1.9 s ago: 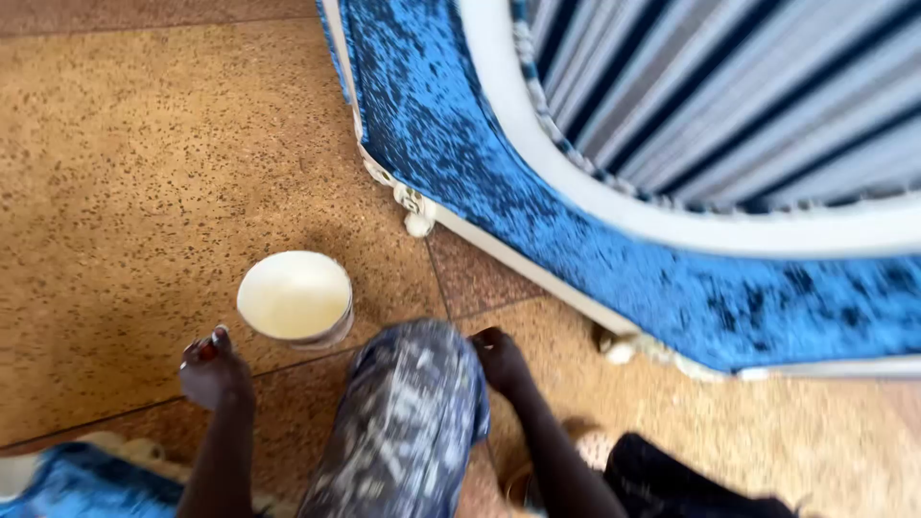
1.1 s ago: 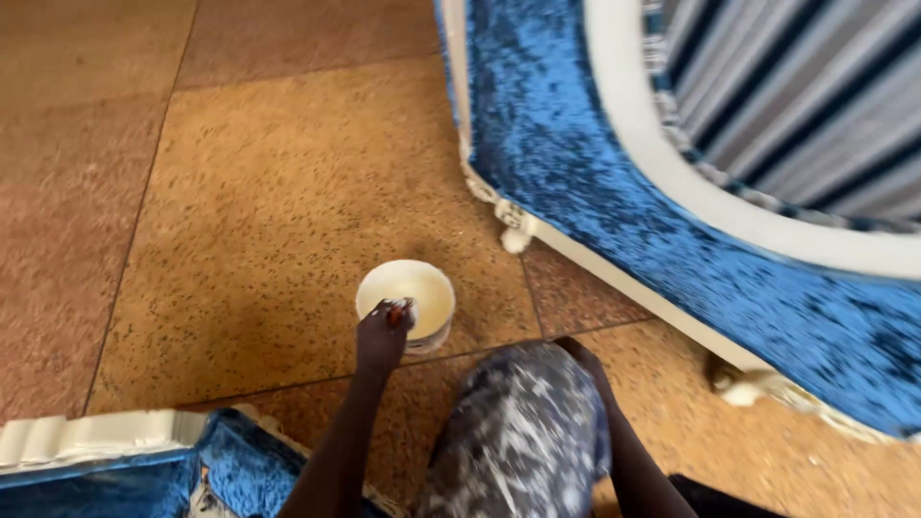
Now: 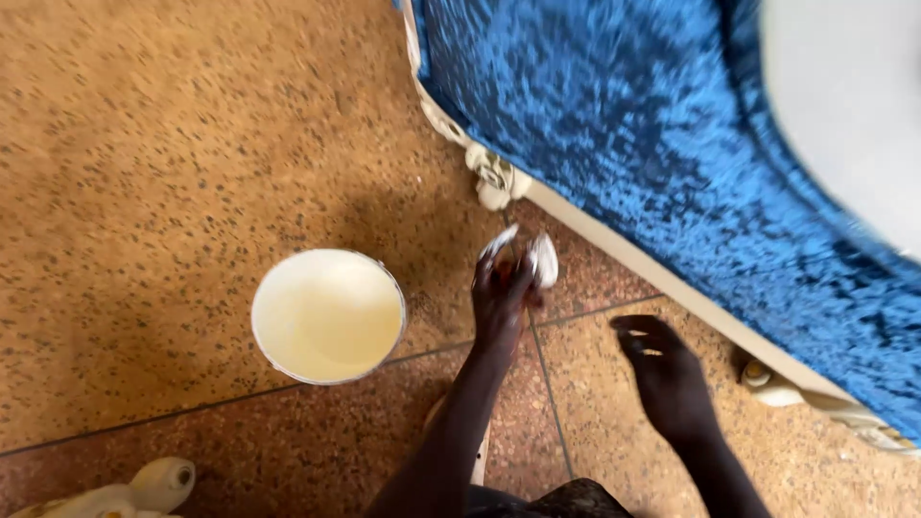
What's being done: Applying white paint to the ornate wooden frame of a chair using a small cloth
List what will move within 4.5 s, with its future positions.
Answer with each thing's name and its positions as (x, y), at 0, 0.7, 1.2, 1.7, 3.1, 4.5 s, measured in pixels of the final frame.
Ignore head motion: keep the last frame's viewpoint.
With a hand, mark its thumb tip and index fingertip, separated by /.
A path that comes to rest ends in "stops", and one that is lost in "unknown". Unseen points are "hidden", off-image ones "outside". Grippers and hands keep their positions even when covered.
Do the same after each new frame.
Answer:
small paint-soaked orange cloth: (537, 262) (566, 236) (671, 314) (569, 241) (666, 302) (851, 413)
left hand: (527, 264)/(515, 232) (567, 239)/(559, 227) (685, 327)/(682, 316) (561, 241)/(565, 245) (677, 318)/(678, 304) (841, 434)/(868, 418)
right hand: (625, 345)/(616, 330) (629, 378)/(617, 369) (758, 379)/(742, 365) (699, 392)/(680, 381) (862, 482)/(836, 464) (845, 484)/(827, 470)

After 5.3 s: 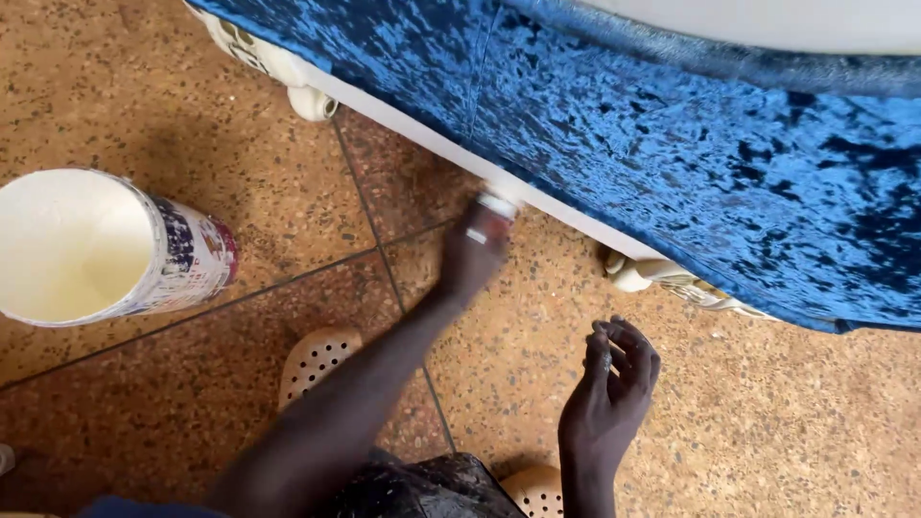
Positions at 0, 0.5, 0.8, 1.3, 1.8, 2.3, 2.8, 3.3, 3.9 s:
small paint-soaked orange cloth: (497, 207) (604, 257) (386, 134) (371, 142) (208, 40) (141, 170) outside (69, 181) (135, 221)
left hand: (500, 235)/(497, 201) (609, 274)/(608, 252) (363, 138)/(375, 128) (380, 171)/(369, 127) (206, 36)/(216, 41) (161, 170)/(149, 151) outside (74, 189)/(76, 194) (98, 187)/(132, 190)
right hand: (599, 337)/(602, 328) (594, 340)/(596, 329) (549, 339)/(550, 330) (384, 277)/(403, 244) (412, 294)/(410, 282) (270, 209)/(285, 200) (147, 258)/(160, 241) (178, 279)/(183, 259) (305, 240)/(314, 230)

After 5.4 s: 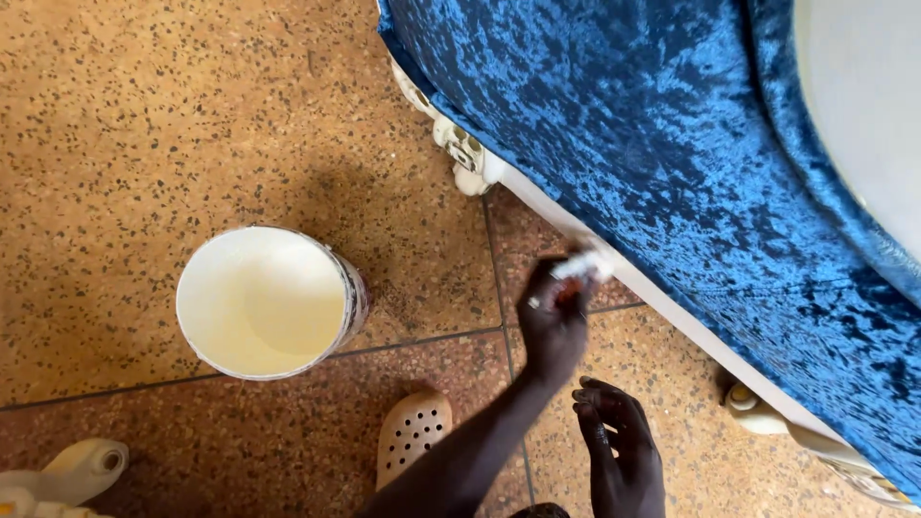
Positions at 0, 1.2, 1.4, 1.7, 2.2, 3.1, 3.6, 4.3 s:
small paint-soaked orange cloth: (580, 270) (587, 287) (523, 192) (733, 351) (572, 221) (776, 387) (826, 421) (763, 419)
left hand: (595, 276)/(591, 262) (600, 294)/(602, 273) (534, 197)/(528, 191) (743, 373)/(746, 348) (584, 231)/(577, 211) (756, 407)/(782, 390) (847, 436)/(833, 418) (770, 415)/(758, 410)
right hand: (585, 411)/(576, 407) (710, 441)/(717, 437) (709, 442)/(719, 439) (787, 452)/(791, 447) (795, 488)/(797, 481) outside/(873, 513) outside/(876, 511) (875, 510)/(861, 495)

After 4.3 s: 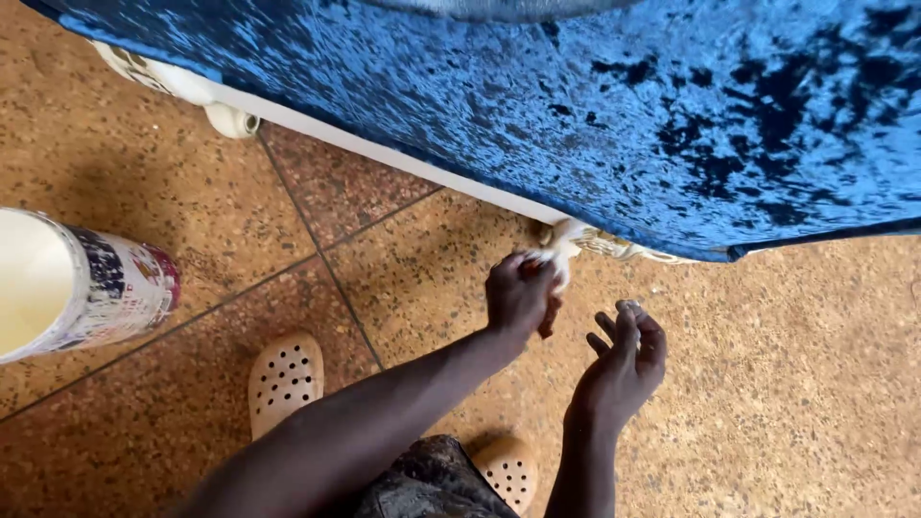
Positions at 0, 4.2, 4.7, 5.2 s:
white plastic paint bucket: (69, 285) hidden outside outside

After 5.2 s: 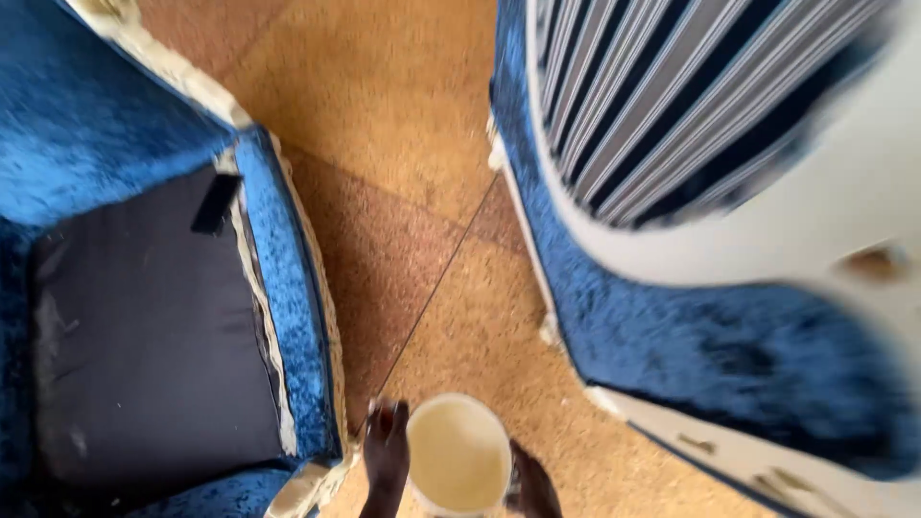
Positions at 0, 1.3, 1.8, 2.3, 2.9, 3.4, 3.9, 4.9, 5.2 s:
small paint-soaked orange cloth: hidden (487, 277) (526, 268) (508, 322) outside (392, 401) (444, 338) (591, 414) (613, 390)
white plastic paint bucket: (459, 456) (450, 350) (450, 350) (450, 350) (450, 350) (429, 373) (442, 356) (448, 364) (448, 364)
left hand: (397, 414)/(392, 408) (492, 271)/(485, 263) (530, 267)/(530, 260) (515, 318)/(508, 318) outside (402, 399)/(395, 400) (446, 344)/(446, 335) (593, 423)/(596, 411) (607, 394)/(619, 390)

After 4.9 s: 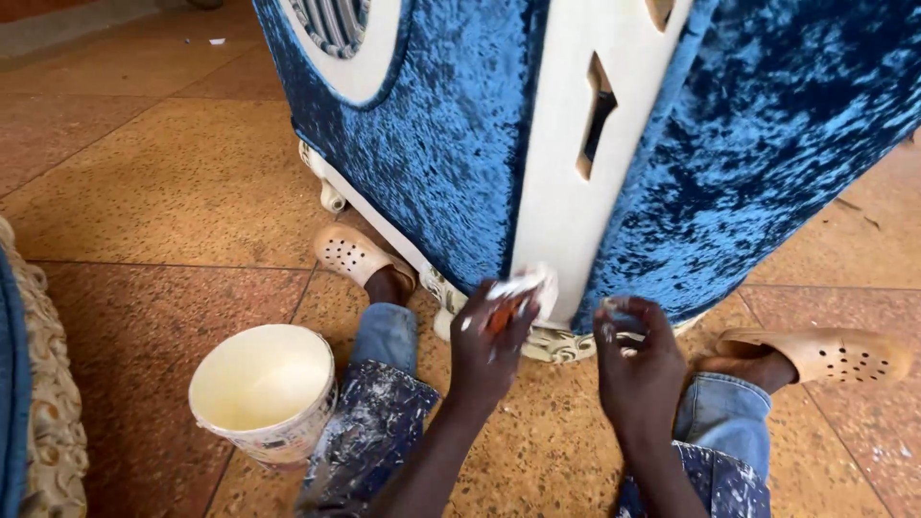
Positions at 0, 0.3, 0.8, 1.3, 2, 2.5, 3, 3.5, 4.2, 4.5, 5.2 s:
small paint-soaked orange cloth: (518, 299) (543, 284) (567, 257) (605, 164) (562, 301) (568, 197) (571, 128) (551, 228) (533, 278) (549, 160) outside
left hand: (527, 309)/(523, 291) (541, 300)/(549, 273) (560, 275)/(573, 251) (597, 201)/(608, 175) (572, 312)/(568, 306) (571, 222)/(577, 193) (556, 179)/(565, 141) (558, 243)/(553, 225) (517, 266)/(530, 276) (542, 134)/(552, 136) outside
right hand: (593, 318)/(609, 307) (622, 314)/(632, 302) (604, 310)/(625, 306) (611, 296)/(640, 301) (611, 285)/(669, 295) (613, 297)/(653, 292) (610, 320)/(648, 308) (608, 344)/(637, 335) (612, 357)/(638, 346) (607, 346)/(635, 333) (622, 301)/(654, 279)

